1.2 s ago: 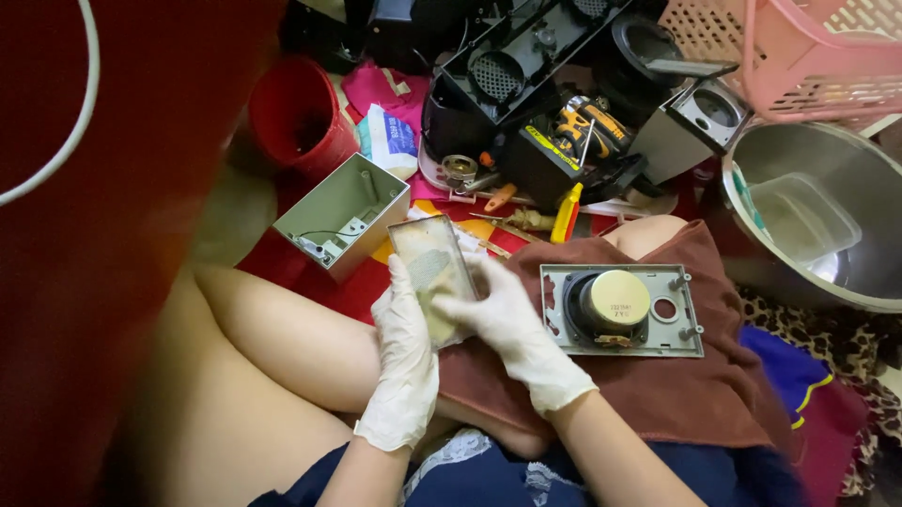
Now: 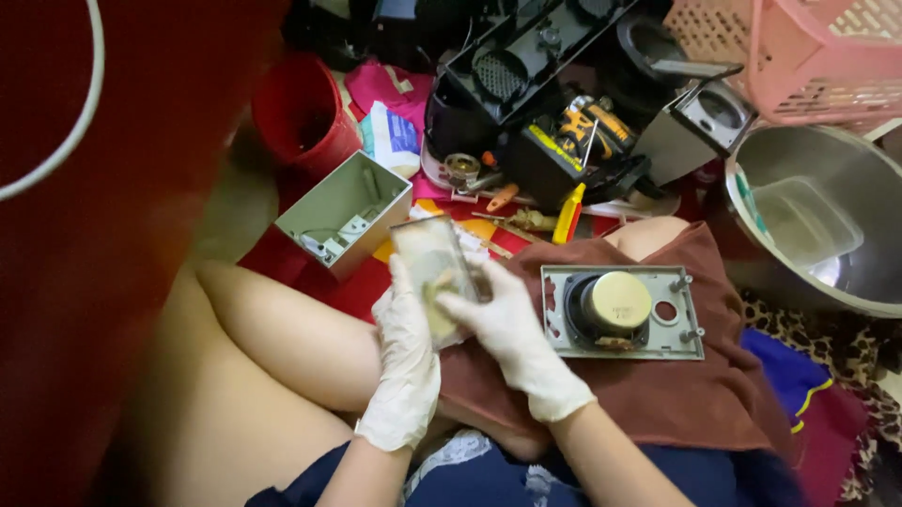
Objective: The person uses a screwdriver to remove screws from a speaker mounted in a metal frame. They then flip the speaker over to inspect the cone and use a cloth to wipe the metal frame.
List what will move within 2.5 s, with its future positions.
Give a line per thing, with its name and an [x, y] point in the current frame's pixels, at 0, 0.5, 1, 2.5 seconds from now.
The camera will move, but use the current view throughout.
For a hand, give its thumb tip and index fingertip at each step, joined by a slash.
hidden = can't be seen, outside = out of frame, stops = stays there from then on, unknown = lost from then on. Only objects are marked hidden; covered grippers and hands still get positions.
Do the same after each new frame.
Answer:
right hand: [433, 295]/[451, 258] [427, 293]/[465, 230] [430, 293]/[470, 226] [437, 286]/[474, 241]

